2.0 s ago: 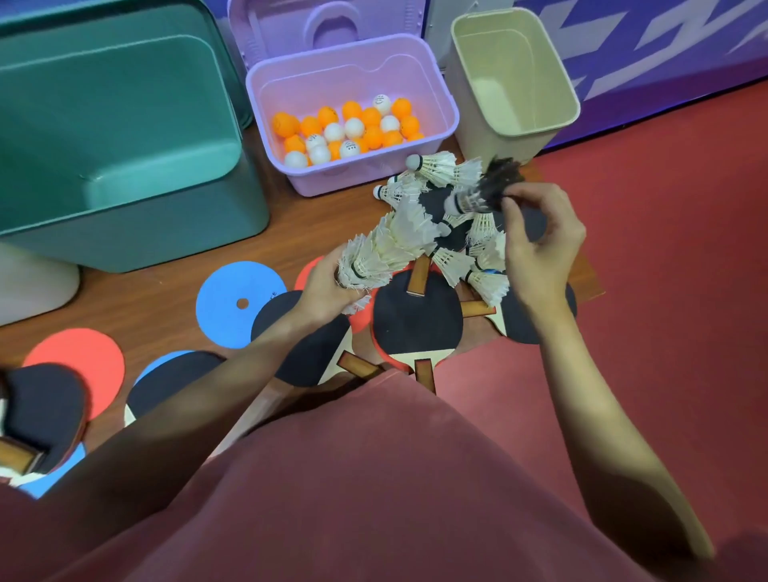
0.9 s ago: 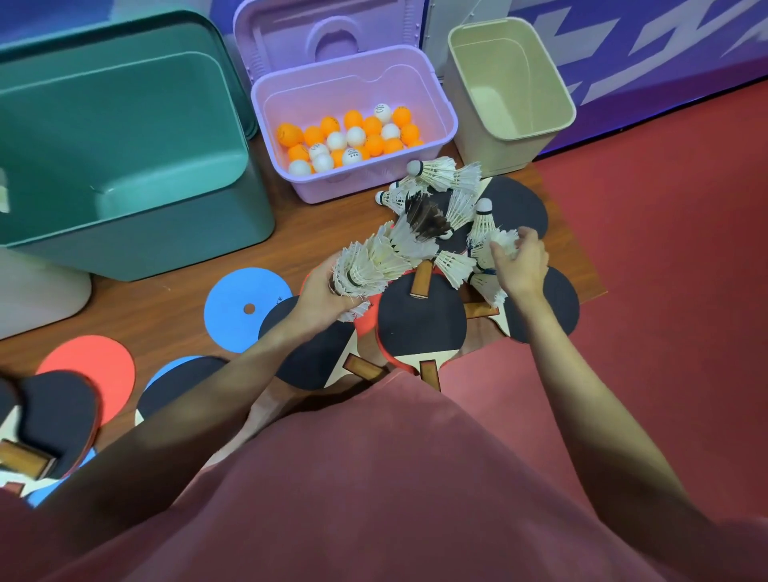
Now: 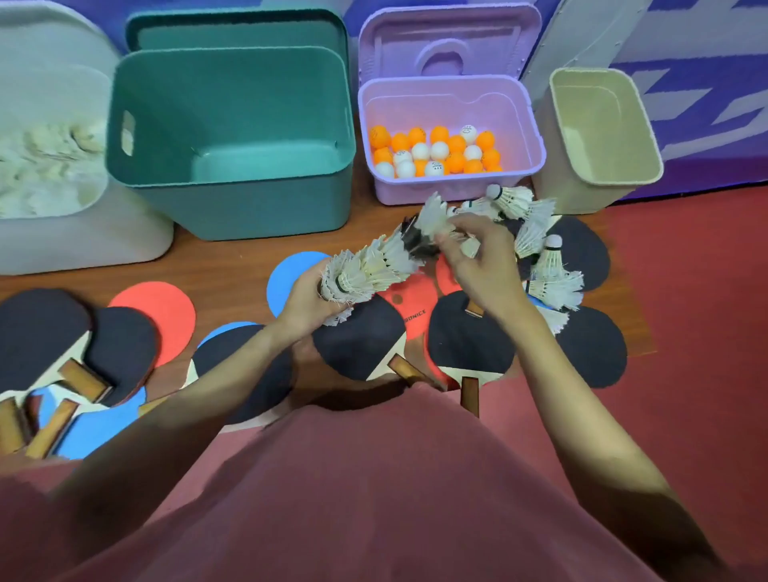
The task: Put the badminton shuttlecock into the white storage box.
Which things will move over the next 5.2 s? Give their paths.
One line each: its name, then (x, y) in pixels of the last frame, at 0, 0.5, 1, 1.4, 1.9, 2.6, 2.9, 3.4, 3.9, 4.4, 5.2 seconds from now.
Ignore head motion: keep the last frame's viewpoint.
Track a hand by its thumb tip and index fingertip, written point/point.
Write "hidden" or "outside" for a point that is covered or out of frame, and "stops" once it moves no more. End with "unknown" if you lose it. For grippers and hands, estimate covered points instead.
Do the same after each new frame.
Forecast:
stack of white shuttlecocks: (377, 262) (170, 209) outside (12, 160) (9, 167) (11, 163) (11, 163) hidden hidden hidden hidden
black-feathered shuttlecock: (416, 239) (227, 175) (38, 106) (64, 159) (61, 163) (43, 160) (43, 160) hidden hidden hidden hidden
white shuttlecock: (433, 218) (239, 156) (56, 87) (73, 141) hidden hidden hidden hidden hidden hidden hidden
white shuttlecock: (483, 290) (483, 290) (483, 290) (483, 290) (483, 290) (483, 290) (483, 290) (394, 295) (380, 282) (412, 285) hidden
white shuttlecock: (552, 319) (552, 319) (552, 319) (552, 319) (552, 319) (552, 319) (552, 319) (535, 311) (531, 312) (514, 276) hidden
left hand: (353, 306)/(350, 271) (120, 259)/(107, 197) outside outside outside (254, 253)/(263, 222) (362, 283)/(372, 250) (424, 310)/(406, 269) (435, 298)/(421, 270) (479, 305)/(474, 258) (494, 293)/(482, 264)
right hand: (442, 232)/(438, 240) (249, 179)/(226, 137) (46, 115)/(30, 83) (45, 143)/(45, 128) (47, 145)/(57, 132) (368, 280)/(380, 245) (465, 318)/(475, 293) (533, 343)/(547, 314) (538, 330)/(541, 307) (533, 296)/(546, 274) (542, 264)/(577, 248)

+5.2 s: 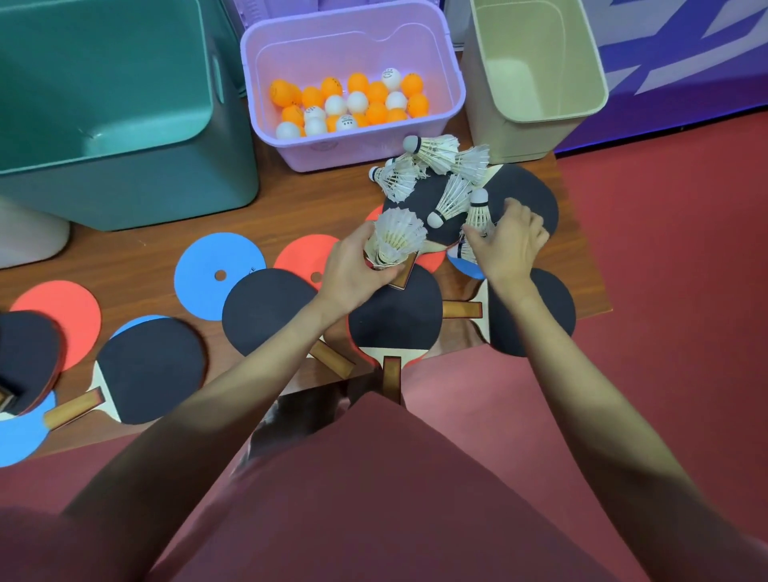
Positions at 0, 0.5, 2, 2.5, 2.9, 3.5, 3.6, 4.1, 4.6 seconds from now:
stack of white shuttlecocks: (396, 236) (384, 239) (389, 239) (393, 228) (381, 218) (368, 209) (369, 202) (349, 203) (351, 192)
white shuttlecock: (479, 212) (466, 198) hidden hidden hidden hidden hidden hidden hidden
nested white shuttlecocks: (473, 245) hidden (472, 203) (421, 200) (402, 200) hidden hidden hidden hidden
white shuttlecock: (450, 200) (450, 200) (450, 200) hidden hidden hidden hidden (423, 189) (367, 156)
left hand: (402, 264)/(389, 232) (391, 262)/(378, 237) (388, 262)/(380, 235) (386, 260)/(379, 233) (393, 257)/(378, 215) (377, 245)/(373, 219) (373, 241)/(369, 215) (357, 237)/(349, 209) (358, 232)/(351, 206)
right hand: (467, 226)/(509, 204) (451, 205)/(470, 184) (481, 221)/(496, 200) (427, 225)/(423, 203) (413, 219)/(409, 197) (388, 205)/(382, 189) (422, 173)/(414, 163) (436, 188)/(452, 199) (378, 179)/(372, 186)

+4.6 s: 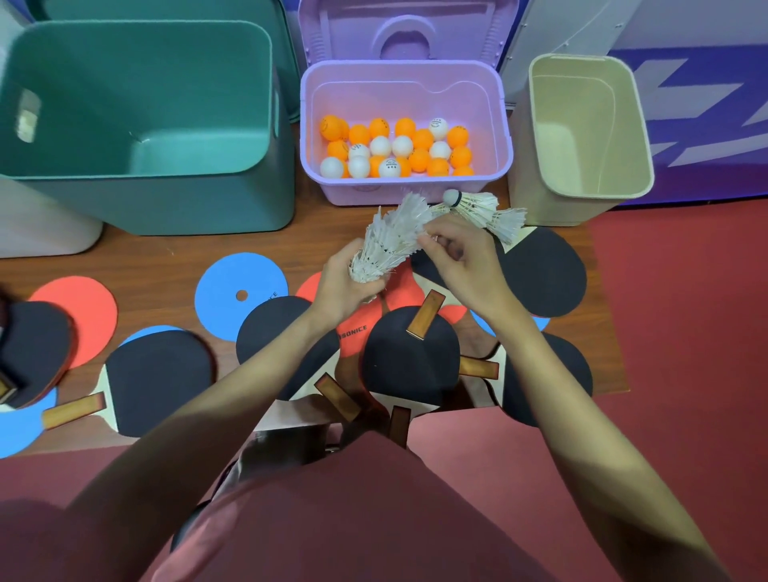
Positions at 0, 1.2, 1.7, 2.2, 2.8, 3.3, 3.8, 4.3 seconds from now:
stack of white shuttlecocks: (388, 240) (378, 244) (377, 228) (323, 238) (290, 235) (283, 234) (330, 217) (353, 213)
white shuttlecock: (473, 205) (435, 209) (403, 201) hidden hidden hidden hidden hidden
white shuttlecock: hidden hidden hidden hidden (361, 233) (379, 187) (348, 176) (385, 176)
left hand: (389, 279)/(385, 253) (369, 287)/(365, 264) (387, 278)/(380, 251) (329, 288)/(320, 267) (304, 283)/(295, 266) (298, 282)/(287, 267) (329, 279)/(319, 263) (346, 276)/(338, 251)
right hand: (421, 238)/(413, 243) (451, 224)/(451, 194) (430, 210)/(416, 182) (396, 248)/(358, 222) (361, 246)/(368, 234) (381, 203)/(386, 208) (364, 200)/(361, 207) (459, 220)/(472, 203)

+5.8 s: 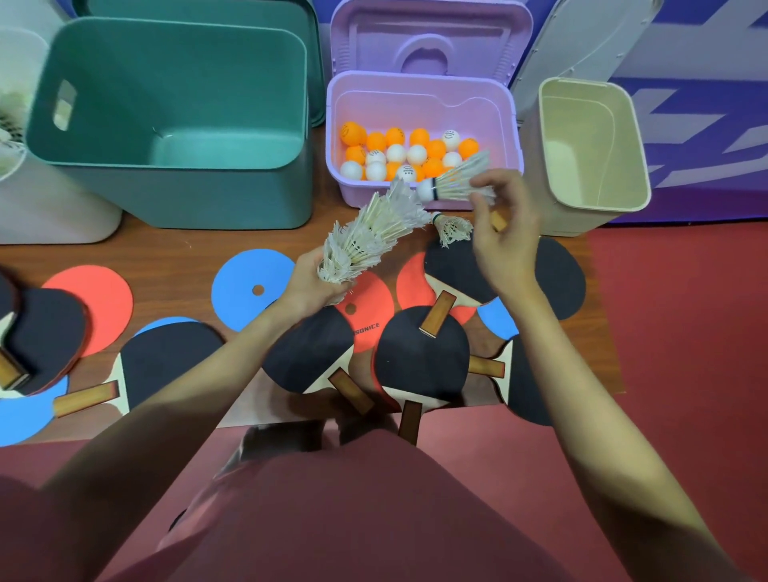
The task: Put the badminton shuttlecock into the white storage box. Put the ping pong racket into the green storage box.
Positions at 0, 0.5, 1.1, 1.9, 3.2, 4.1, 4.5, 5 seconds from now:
stack of white shuttlecocks: (373, 233) (386, 206) (353, 201) (229, 196) outside outside stops
white shuttlecock: (457, 181) (430, 171) (391, 164) hidden hidden hidden hidden hidden
white shuttlecock: (452, 228) (452, 228) (452, 225) (287, 153) hidden hidden hidden hidden
left hand: (351, 284)/(349, 257) (362, 272)/(358, 249) (335, 269)/(327, 247) (216, 273)/(204, 251) outside outside outside outside
right hand: (480, 195)/(473, 185) (480, 164)/(486, 147) (445, 242)/(448, 248) (300, 161)/(298, 161) (40, 74)/(37, 65) outside (68, 251)/(59, 202) (54, 341)/(49, 300)

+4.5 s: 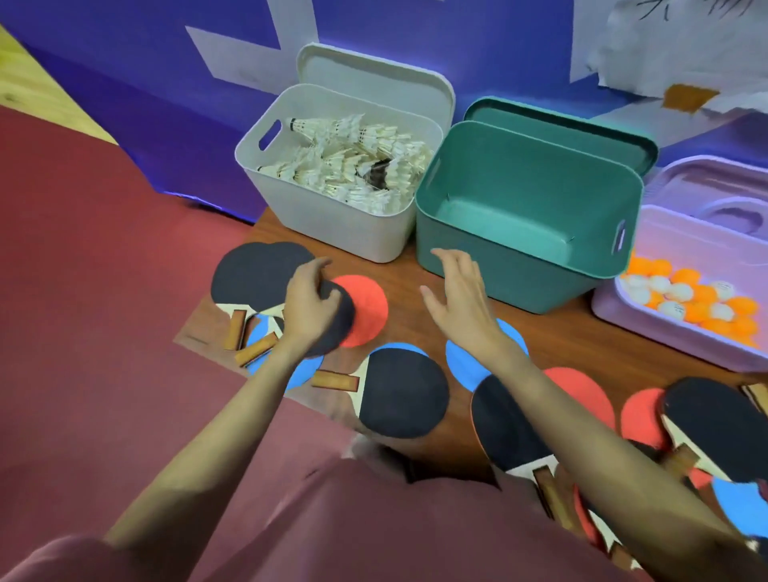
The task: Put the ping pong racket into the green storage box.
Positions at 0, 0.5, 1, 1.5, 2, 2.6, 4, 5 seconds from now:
black ping pong racket: (240, 278) (240, 278) (238, 280) (230, 276) (232, 273) (382, 187) (522, 228) (475, 224)
black ping pong racket: (283, 274) (283, 274) (285, 279) (287, 277) (307, 262) (521, 203) (620, 155) (528, 198)
left hand: (333, 294)/(330, 265) (264, 334)/(244, 319) (247, 324)/(234, 334) (247, 321)/(224, 332) (236, 308)/(233, 323) (355, 246)/(326, 255) (483, 222)/(481, 218) (450, 151)/(464, 138)
right hand: (424, 287)/(433, 250) (364, 340)/(369, 307) (282, 330)/(299, 318) (293, 314)/(304, 289) (317, 315)/(331, 287) (502, 289)/(530, 262) (588, 210)/(619, 200) (515, 216)/(525, 224)

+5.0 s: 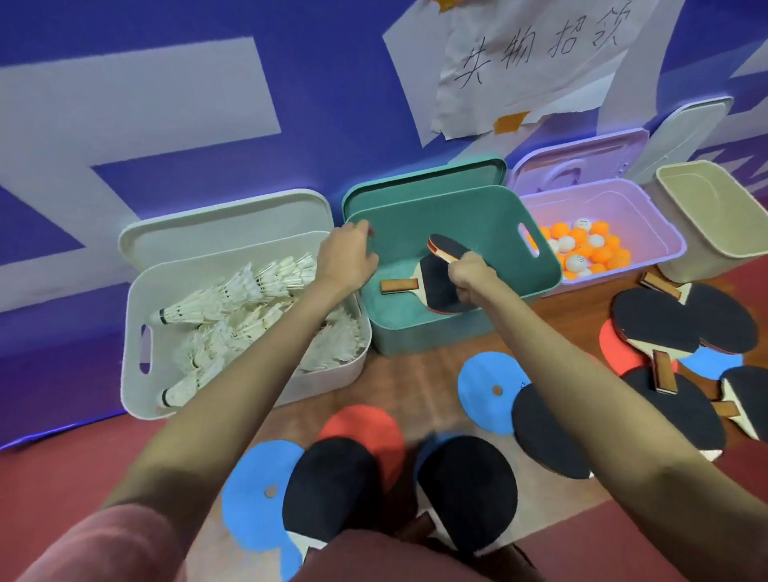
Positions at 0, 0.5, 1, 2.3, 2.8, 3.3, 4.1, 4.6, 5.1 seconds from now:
black ping pong racket: (451, 251) (452, 277) (449, 296) (449, 296) (449, 296) (449, 296) (449, 296) hidden hidden
black ping pong racket: (332, 492) (332, 492) (332, 492) (331, 496) (333, 497) (422, 427) (456, 267) (455, 282) (442, 291)
black ping pong racket: (466, 492) (466, 492) (466, 492) hidden hidden (577, 386) (579, 248) (534, 244) (470, 255)
left hand: (367, 253)/(368, 233) (310, 289)/(312, 266) (288, 339)/(295, 321) (324, 577)/outside (332, 560)/(306, 573) (391, 498)/(363, 505) (416, 282)/(406, 274) (411, 292)/(393, 287) (372, 253)/(370, 235)
right hand: (455, 272)/(459, 270) (424, 297)/(443, 286) (401, 293)/(423, 266) unknown

